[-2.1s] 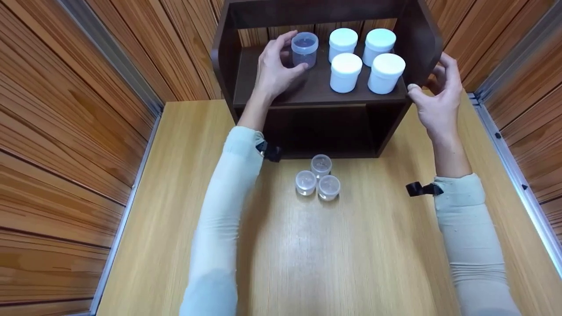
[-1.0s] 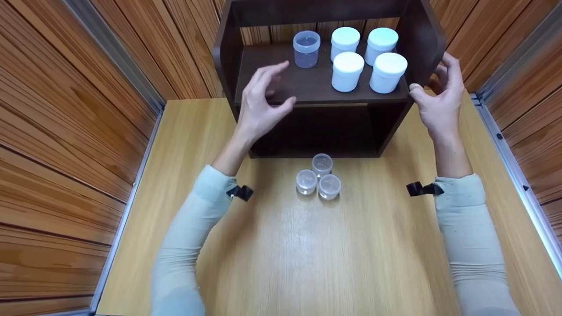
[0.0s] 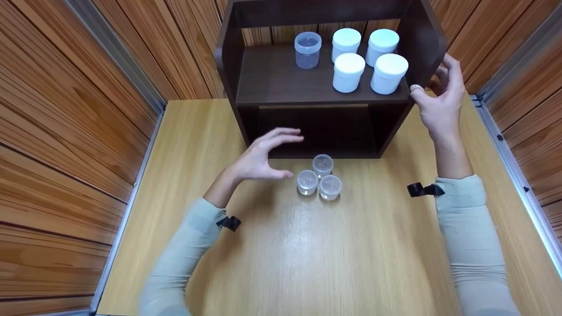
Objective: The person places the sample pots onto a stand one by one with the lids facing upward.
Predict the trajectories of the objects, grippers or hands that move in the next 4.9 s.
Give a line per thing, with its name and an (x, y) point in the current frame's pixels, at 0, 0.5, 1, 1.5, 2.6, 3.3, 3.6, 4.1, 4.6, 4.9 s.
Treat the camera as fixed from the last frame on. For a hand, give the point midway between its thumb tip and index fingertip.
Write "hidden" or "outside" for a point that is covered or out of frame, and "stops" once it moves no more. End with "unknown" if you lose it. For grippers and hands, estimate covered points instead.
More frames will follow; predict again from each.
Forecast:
clear plastic sample pot: (307, 183) (307, 183) (307, 183) (307, 183) (306, 184) (302, 178) (303, 173) (303, 162) (307, 149) (308, 138)
left hand: (302, 157) (303, 175) (307, 183) (312, 185) (312, 185) (308, 178) (309, 174) (309, 163) (313, 150) (315, 138)

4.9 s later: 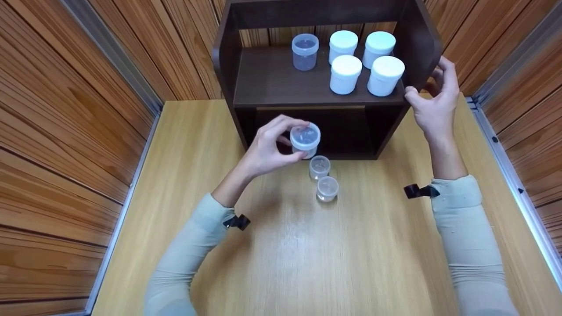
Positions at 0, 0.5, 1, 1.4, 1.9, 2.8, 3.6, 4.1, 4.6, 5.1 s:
clear plastic sample pot: (305, 140) (307, 115) (307, 92) (300, 76) (305, 71) (306, 73) stops
left hand: (312, 139) (313, 115) (314, 92) (308, 75) (311, 69) (312, 70) (312, 70) (295, 76) (288, 98) (287, 129)

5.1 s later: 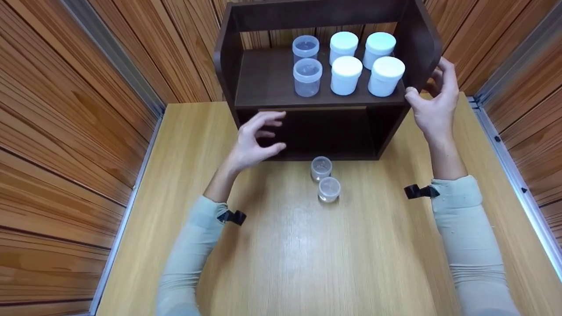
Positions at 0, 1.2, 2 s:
left hand: (289, 130) (315, 159) (325, 169)

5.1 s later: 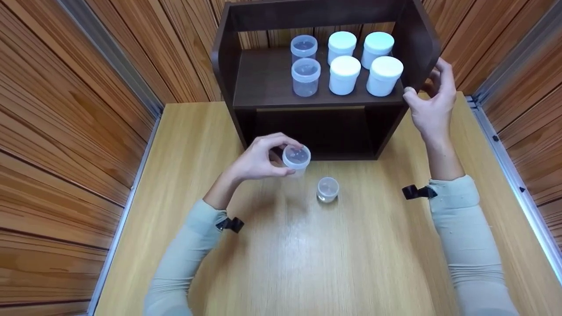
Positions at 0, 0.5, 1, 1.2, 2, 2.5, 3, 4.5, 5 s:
clear plastic sample pot: (297, 159) (289, 139) (283, 113) (280, 99) (267, 65) (271, 56) (270, 51) (267, 56) (267, 56)
left hand: (302, 160) (294, 140) (289, 112) (286, 99) (273, 63) (278, 55) (277, 48) (272, 51) (268, 52)

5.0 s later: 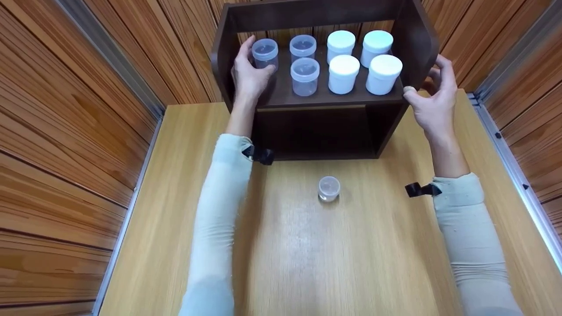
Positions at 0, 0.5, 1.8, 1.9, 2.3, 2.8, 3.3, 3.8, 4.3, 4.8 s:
left hand: (267, 52) (265, 59) (272, 103) (275, 108) (282, 126) (292, 144) (305, 164) (316, 177) (323, 182) (332, 186)

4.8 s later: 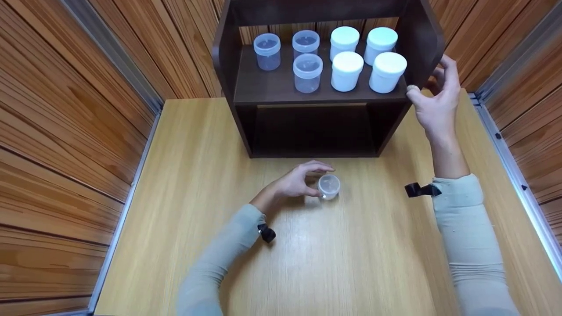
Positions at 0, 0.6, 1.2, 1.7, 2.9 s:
clear plastic sample pot: (328, 186) (329, 187) (329, 188) (328, 188) (314, 172)
left hand: (332, 184) (333, 189) (333, 189) (332, 188) (319, 175)

